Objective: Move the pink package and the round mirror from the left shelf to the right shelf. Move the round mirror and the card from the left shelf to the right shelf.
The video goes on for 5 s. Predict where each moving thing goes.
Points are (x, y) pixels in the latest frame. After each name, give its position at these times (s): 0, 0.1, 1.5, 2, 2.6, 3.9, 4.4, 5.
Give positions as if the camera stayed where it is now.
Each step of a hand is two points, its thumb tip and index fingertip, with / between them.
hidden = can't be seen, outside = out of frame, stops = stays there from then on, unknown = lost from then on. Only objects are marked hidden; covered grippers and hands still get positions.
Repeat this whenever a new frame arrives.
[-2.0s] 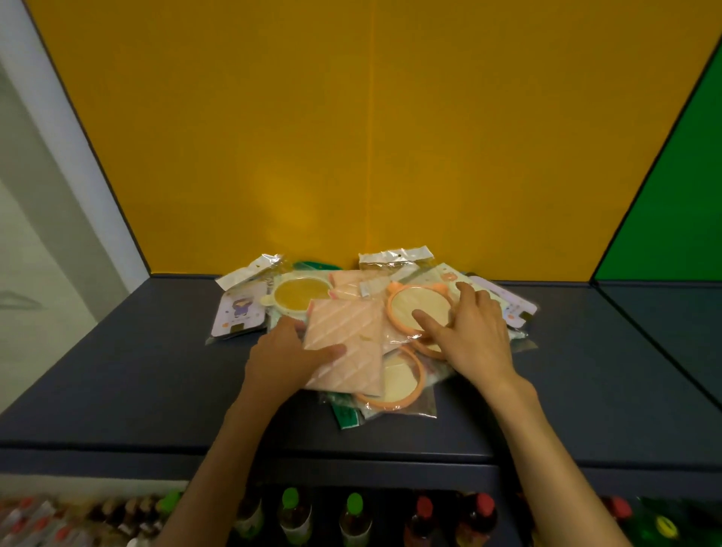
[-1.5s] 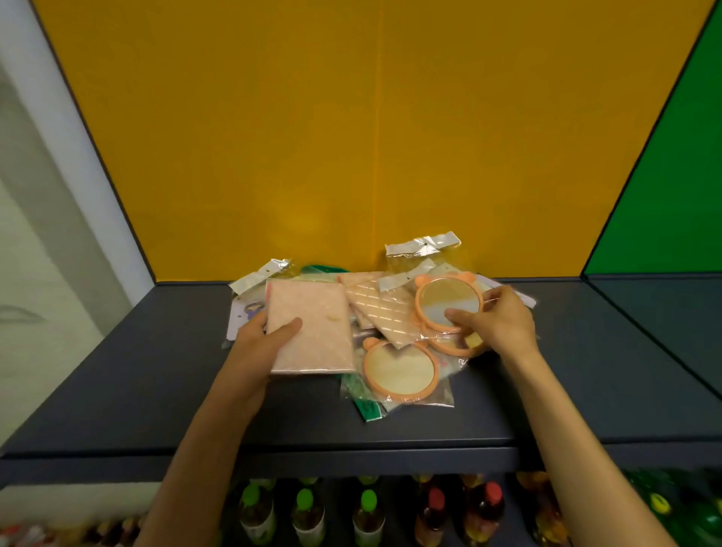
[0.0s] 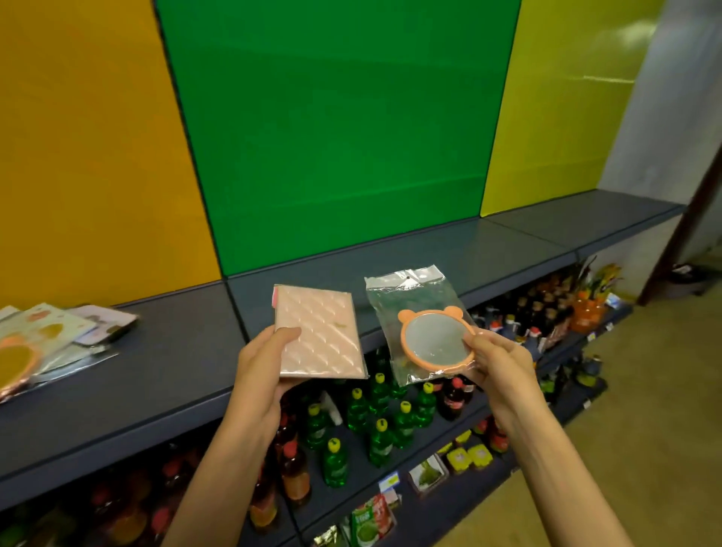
pink quilted package: (318, 332) (345, 319) (447, 240) (444, 241) stops
orange bear-ear round mirror: (437, 339) (456, 330) (491, 234) stops
left hand: (298, 331)/(303, 324) (325, 319)/(330, 311) (444, 244)/(440, 243) (445, 244)/(428, 243) (446, 242)/(427, 236) (105, 424)/(64, 402) outside outside
right hand: (465, 336)/(460, 335) (483, 326)/(477, 327) (500, 224)/(503, 232) (493, 221)/(490, 219) (456, 230)/(445, 226) (159, 370)/(146, 363) (58, 357)/(51, 349) (68, 336)/(91, 325)

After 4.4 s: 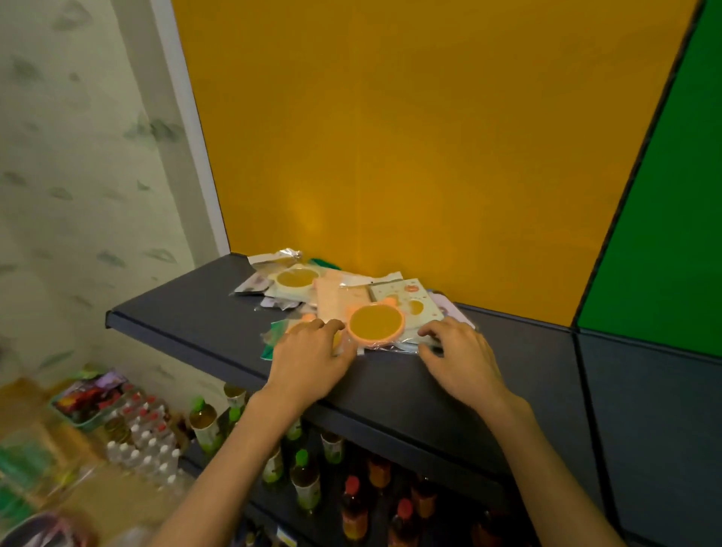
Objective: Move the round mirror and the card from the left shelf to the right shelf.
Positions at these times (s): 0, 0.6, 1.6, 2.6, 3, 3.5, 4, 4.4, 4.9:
orange bear-ear round mirror: (376, 323) (376, 323) (327, 294) (702, 483) outside outside outside outside outside
footprint card with pink label: (407, 302) (407, 302) (415, 305) outside outside outside outside outside outside
left hand: (354, 335)/(342, 328) (369, 326)/(335, 325) (311, 287)/(312, 284) (680, 486)/(668, 460) outside outside outside outside outside
right hand: (422, 341)/(419, 329) (429, 320)/(443, 317) (414, 313)/(431, 313) outside outside outside outside outside outside

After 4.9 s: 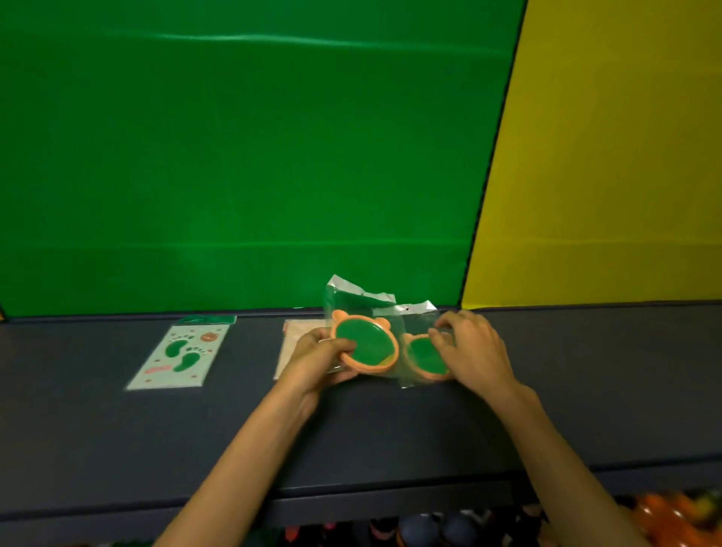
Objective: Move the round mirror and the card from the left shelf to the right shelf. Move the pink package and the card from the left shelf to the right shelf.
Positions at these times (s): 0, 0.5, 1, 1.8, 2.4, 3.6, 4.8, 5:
orange bear-ear round mirror: (365, 343) (431, 351) stops
left hand: (354, 346)/(348, 337) (436, 353)/(404, 347) (354, 344)/(344, 318) outside outside outside outside outside
right hand: (431, 330)/(437, 328) (482, 345)/(483, 346) (392, 338)/(391, 333) outside outside outside outside outside

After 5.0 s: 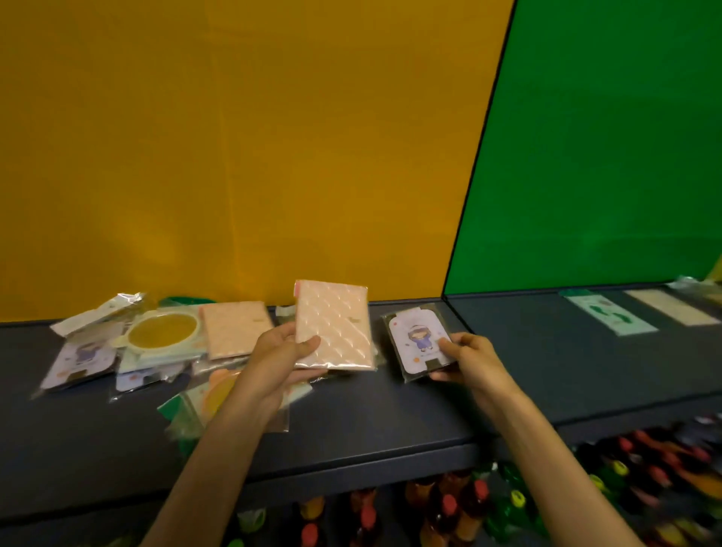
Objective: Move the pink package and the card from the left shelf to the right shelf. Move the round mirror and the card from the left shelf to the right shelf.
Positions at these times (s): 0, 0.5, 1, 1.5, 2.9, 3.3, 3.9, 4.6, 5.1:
pink quilted package: (333, 325) (473, 344) (544, 344) (504, 313) (621, 301) (617, 306) (615, 302) (615, 302) hidden
lilac cartoon girl card: (419, 339) (571, 369) (665, 394) (584, 334) (541, 314) stops
left hand: (321, 340)/(316, 326) (480, 350)/(479, 342) (593, 360)/(582, 352) (551, 322)/(550, 318) (687, 297)/(684, 295) (685, 300)/(677, 309) (691, 305)/(664, 293) (588, 393)/(543, 368) (419, 457)/(375, 429)
right hand: (438, 342)/(435, 349) (610, 379)/(595, 379) (713, 415)/(694, 399) (616, 344)/(609, 334) outside/(719, 297) outside (695, 304)/(676, 300) (584, 370)/(559, 354) (452, 393)/(430, 371)

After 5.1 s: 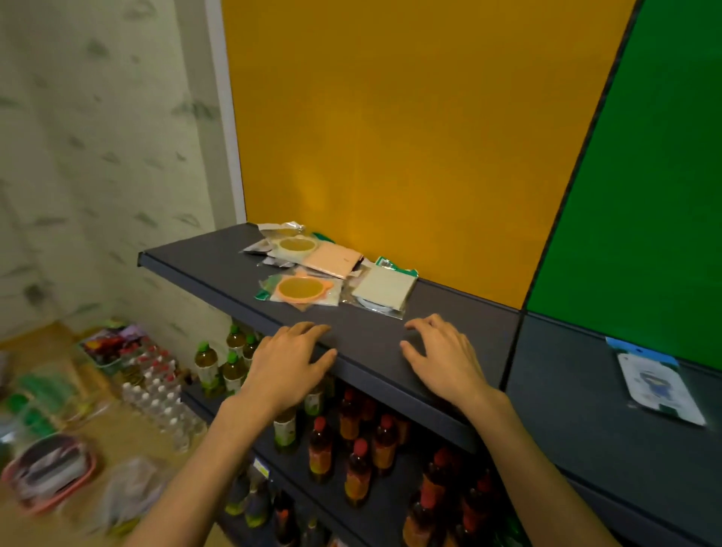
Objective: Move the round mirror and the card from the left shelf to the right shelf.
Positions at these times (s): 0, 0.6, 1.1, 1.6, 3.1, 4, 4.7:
orange bear-ear round mirror: (300, 289) (300, 289) (296, 292) (274, 286) (288, 268) (447, 338) outside
footprint card with orange flower: (385, 286) (385, 286) (383, 284) (384, 288) (377, 290) (552, 386) outside
left hand: (336, 347)/(330, 322) (301, 283)/(293, 270) (298, 291)/(287, 265) (277, 274)/(267, 273) (276, 253)/(282, 251) (420, 326)/(426, 317) outside
right hand: (402, 339)/(405, 322) (378, 286)/(386, 277) (374, 287)/(406, 296) (371, 293)/(394, 309) (366, 300)/(398, 314) (582, 415)/(582, 408) outside

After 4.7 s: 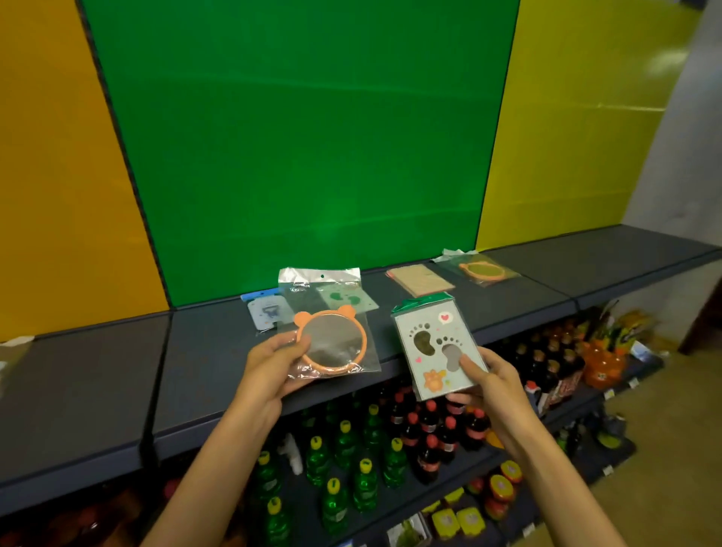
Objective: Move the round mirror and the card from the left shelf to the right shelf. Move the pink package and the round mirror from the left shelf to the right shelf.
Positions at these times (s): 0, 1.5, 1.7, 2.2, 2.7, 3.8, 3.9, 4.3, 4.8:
orange bear-ear round mirror: (333, 341) (474, 273) (473, 273) (474, 272) (475, 271) (475, 271) (475, 271) hidden hidden
footprint card with orange flower: (439, 347) (526, 259) (523, 260) (475, 261) (383, 284) (346, 297) (346, 297) (346, 297) hidden
left hand: (310, 340)/(309, 335) (480, 265)/(477, 266) (480, 263)/(477, 269) (459, 265)/(445, 257) (369, 295)/(349, 282) (252, 339)/(237, 319) (228, 350)/(214, 330) (33, 432)/outside outside
right hand: (461, 356)/(454, 351) (552, 254)/(545, 254) (549, 254)/(542, 255) (505, 254)/(500, 253) (411, 278)/(404, 278) (307, 299)/(305, 289) (272, 309)/(268, 299) (96, 377)/(86, 366) outside

